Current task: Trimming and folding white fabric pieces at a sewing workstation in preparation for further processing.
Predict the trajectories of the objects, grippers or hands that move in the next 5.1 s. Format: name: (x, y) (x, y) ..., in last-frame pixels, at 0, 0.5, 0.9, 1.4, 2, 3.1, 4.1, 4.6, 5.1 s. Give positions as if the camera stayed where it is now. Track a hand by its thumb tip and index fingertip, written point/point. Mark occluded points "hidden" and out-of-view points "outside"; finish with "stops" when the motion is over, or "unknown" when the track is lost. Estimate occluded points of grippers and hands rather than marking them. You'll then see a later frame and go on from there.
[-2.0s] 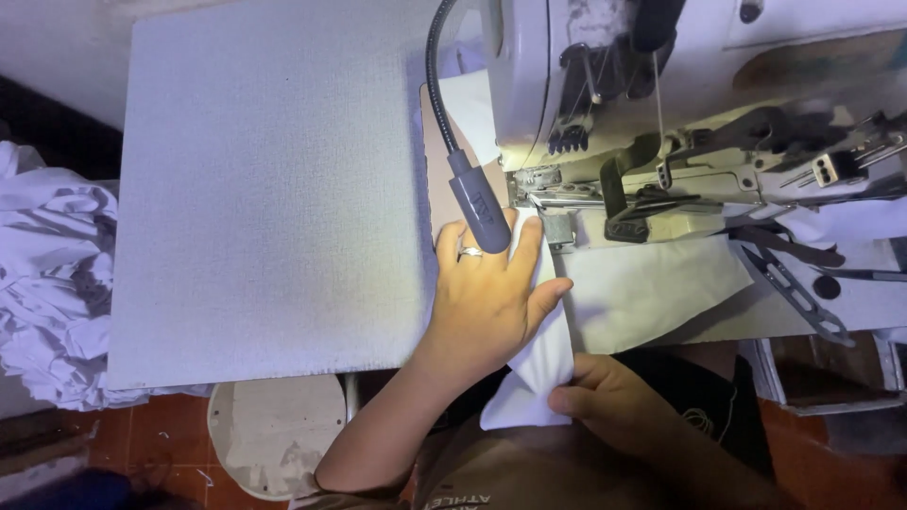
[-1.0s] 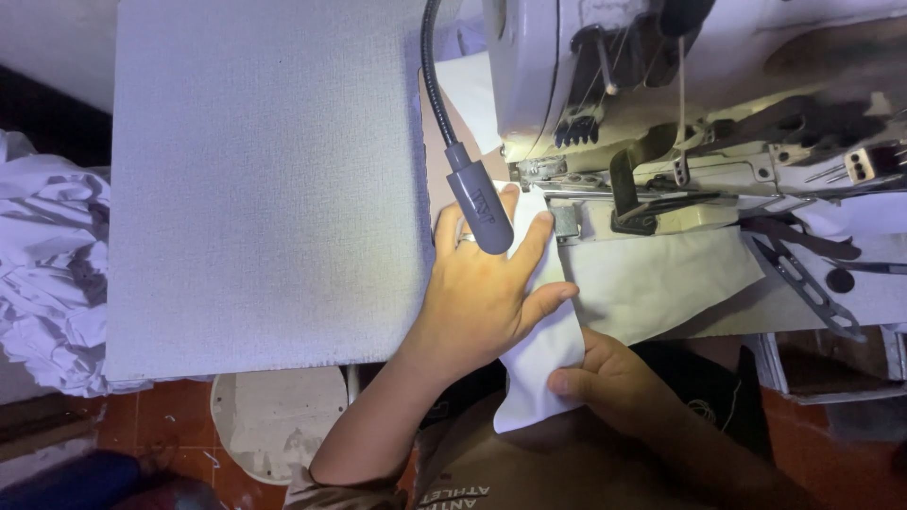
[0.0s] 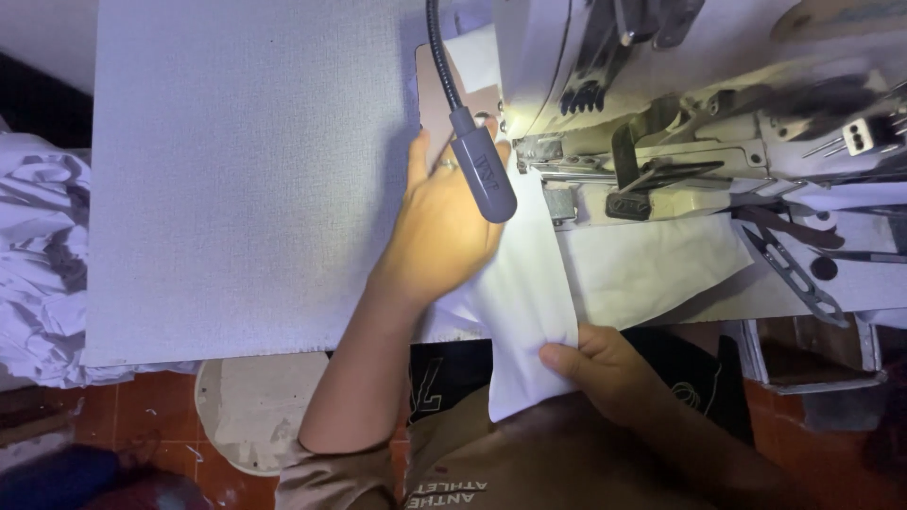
white fabric piece: (522, 276) (488, 232) (502, 203) (461, 172) (475, 181) (482, 79) (458, 42) hidden hidden
white binding tape strip: (850, 195) (850, 195) (850, 195) (850, 195) (850, 195) (850, 195) (860, 201) (811, 204) (806, 197)
left hand: (489, 199)/(510, 151) (462, 93)/(488, 38) (437, 131)/(464, 120) (502, 286)/(533, 238) (511, 274)/(508, 243) (489, 106)/(483, 65) (486, 120)/(477, 96) (500, 117)/(497, 88) (495, 123)/(498, 104)
right hand: (547, 351)/(547, 370) (524, 270)/(504, 256) (527, 270)/(507, 255) (553, 283)/(545, 314) (556, 317)/(547, 315) (511, 300)/(527, 314) (815, 222)/(839, 238) (873, 224)/(854, 205) (838, 212)/(857, 209)

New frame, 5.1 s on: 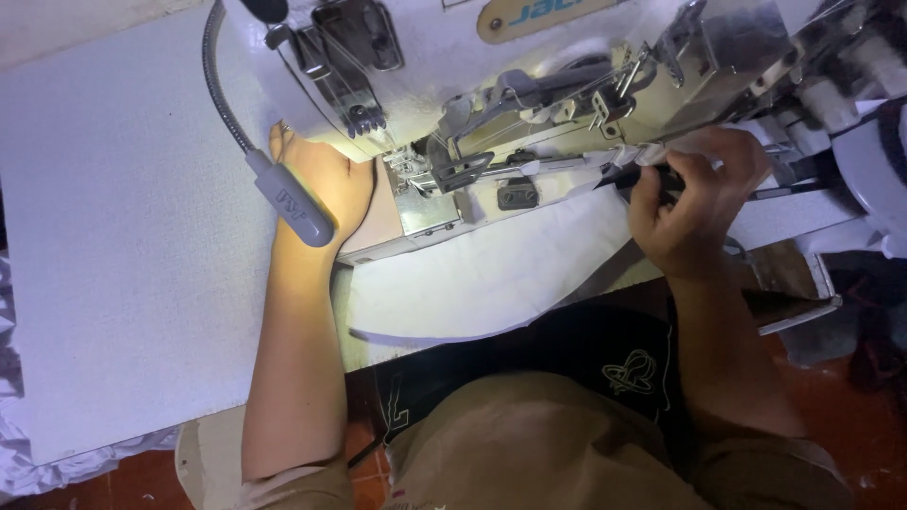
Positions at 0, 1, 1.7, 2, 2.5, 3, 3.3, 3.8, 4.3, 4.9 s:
white fabric piece: hidden hidden (305, 62) (311, 55) (357, 75) (315, 69) (283, 131) stops
white fabric piece: (493, 276) (493, 276) (493, 276) (493, 276) (493, 276) (493, 276) (441, 293) (388, 326) (405, 325) (408, 315)
white binding tape strip: (659, 152) (652, 149) (704, 146) stops
left hand: (353, 143)/(356, 124) (359, 137)/(356, 115) (358, 125)/(353, 91) (354, 137)/(348, 98) (357, 88)/(352, 75) (283, 86)/(293, 88) (216, 170)/(209, 172) (315, 338)/(322, 328) (350, 327)/(360, 331) (352, 324)/(357, 332)
right hand: (659, 161)/(669, 155) (662, 161)/(660, 152) (495, 285)/(505, 292) (507, 283)/(501, 279) (521, 280)/(502, 285) (487, 290)/(475, 286) (388, 328)/(385, 327) (368, 314)/(366, 315) (381, 316)/(382, 322) (381, 310)/(377, 318)

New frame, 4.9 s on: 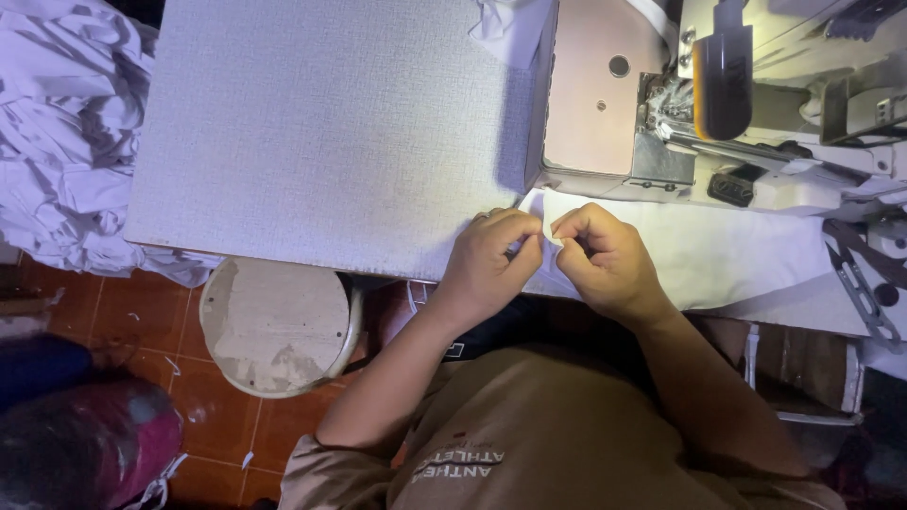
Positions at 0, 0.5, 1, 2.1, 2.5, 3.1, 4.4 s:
white fabric piece: (687, 252) (690, 255) (697, 254) (591, 236) (594, 259) (604, 288) (607, 248)
left hand: (536, 240)/(541, 248) (537, 240)/(539, 250) (522, 224)/(531, 228) (569, 167)/(569, 181) (640, 124)/(635, 131) (728, 202)/(702, 136) (659, 132)/(666, 110)
right hand: (566, 238)/(562, 245) (569, 239)/(562, 244) (579, 228)/(579, 230) (787, 301)/(769, 279) (633, 341)/(623, 356) (642, 370)/(627, 383) (627, 342)/(605, 352)

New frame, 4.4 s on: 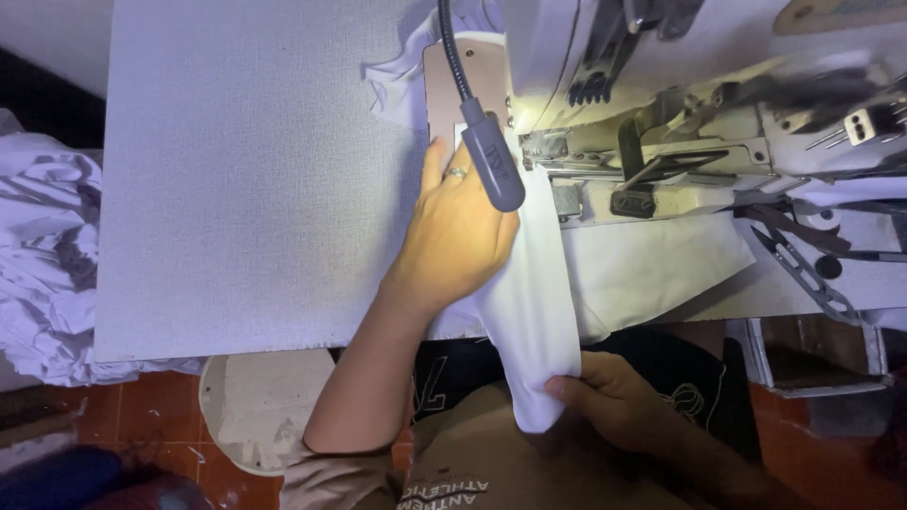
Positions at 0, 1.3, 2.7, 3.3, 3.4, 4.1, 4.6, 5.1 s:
white fabric piece: (536, 283) (475, 169) (477, 167) (467, 172) (469, 170) (484, 156) (477, 80) (467, 111)
left hand: (504, 195)/(511, 171) (493, 248)/(502, 220) (526, 265)/(543, 222) (531, 256)/(539, 227) (534, 263)/(540, 229) (534, 232)/(504, 162) (486, 150)/(490, 86) (398, 188)/(399, 183)
right hand: (550, 383)/(537, 394) (524, 268)/(525, 278) (546, 244)/(560, 269) (558, 260)/(554, 241) (550, 273)/(543, 263) (558, 274)/(550, 268) (555, 213)/(564, 225) (538, 345)/(530, 352)

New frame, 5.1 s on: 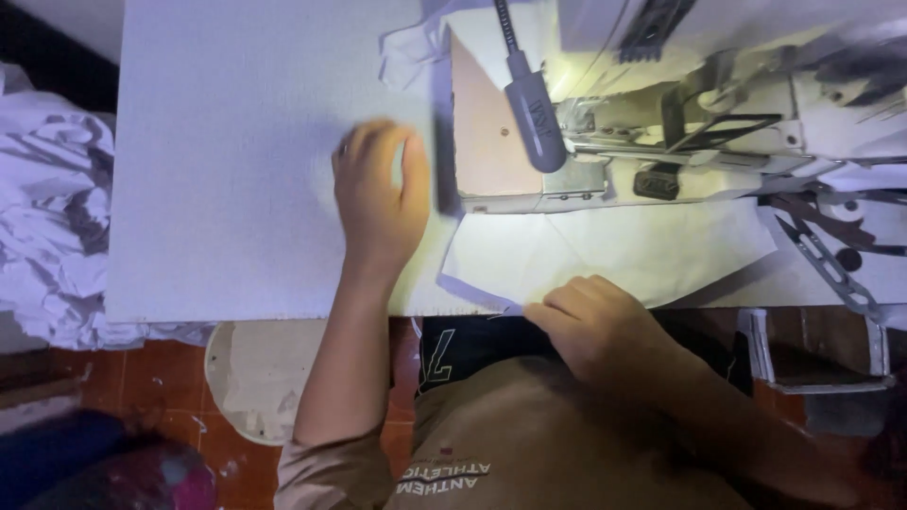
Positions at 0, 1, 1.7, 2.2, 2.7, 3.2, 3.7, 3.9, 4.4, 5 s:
white fabric piece: (602, 252) (600, 278) (600, 338) (647, 322) (394, 379) (388, 354) (426, 353) (432, 359) (542, 292) (583, 284)
left hand: (415, 147)/(416, 143) (573, 355)/(581, 372) (486, 256)/(466, 222) (507, 278)/(511, 265) (393, 343)/(435, 249) (424, 327)/(439, 276) (423, 333)/(442, 317) (392, 299)/(393, 287) (532, 142)/(520, 156) (589, 205)/(566, 177)
right hand: (550, 314)/(540, 321) (550, 387)/(569, 320) (708, 387)/(706, 375) (694, 308)/(685, 309) (465, 288)/(425, 272) (438, 309)/(394, 262) (505, 310)/(503, 315) (556, 342)/(529, 330) (561, 357)/(538, 342) (548, 363)/(538, 358)

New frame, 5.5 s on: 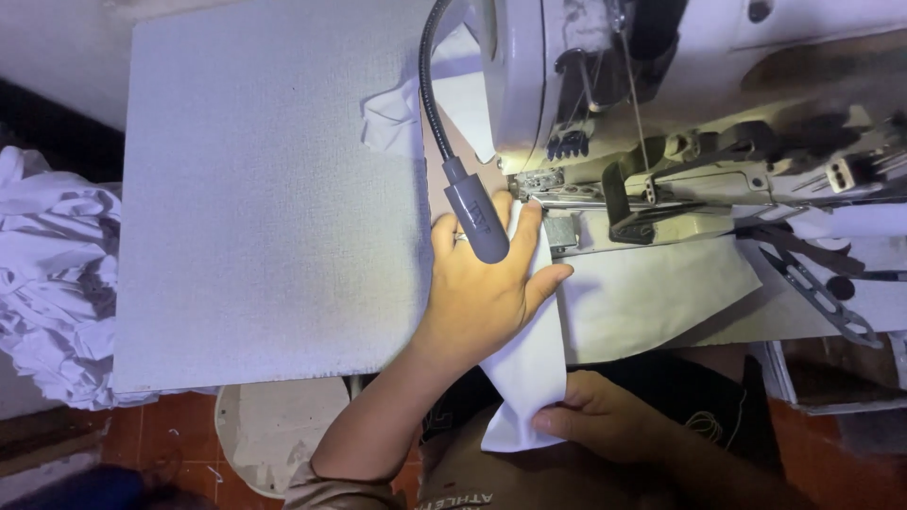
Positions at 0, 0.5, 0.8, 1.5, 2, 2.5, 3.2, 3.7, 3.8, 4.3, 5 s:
white fabric piece: (531, 340) (535, 333) (537, 334) (528, 312) (495, 264) (505, 250) (457, 217) (470, 228) (462, 217) (466, 165) (469, 103)
left hand: (570, 270)/(530, 207) (573, 297)/(537, 221) (576, 292)/(541, 217) (483, 233)/(506, 211) (468, 146)/(501, 101) (471, 260)/(487, 228) (519, 329)/(534, 292) (516, 330)/(499, 275) (528, 303)/(492, 256) (487, 212)/(482, 166) (448, 128)/(436, 90)
right hand: (538, 422)/(523, 432) (539, 411)/(524, 417) (543, 417)/(519, 413) (544, 403)/(537, 414) (526, 321)/(512, 316) (523, 315)/(514, 320) (563, 316)/(566, 296) (557, 352)/(546, 345) (553, 342)/(543, 338) (568, 263)/(549, 273) (475, 351)/(464, 350)

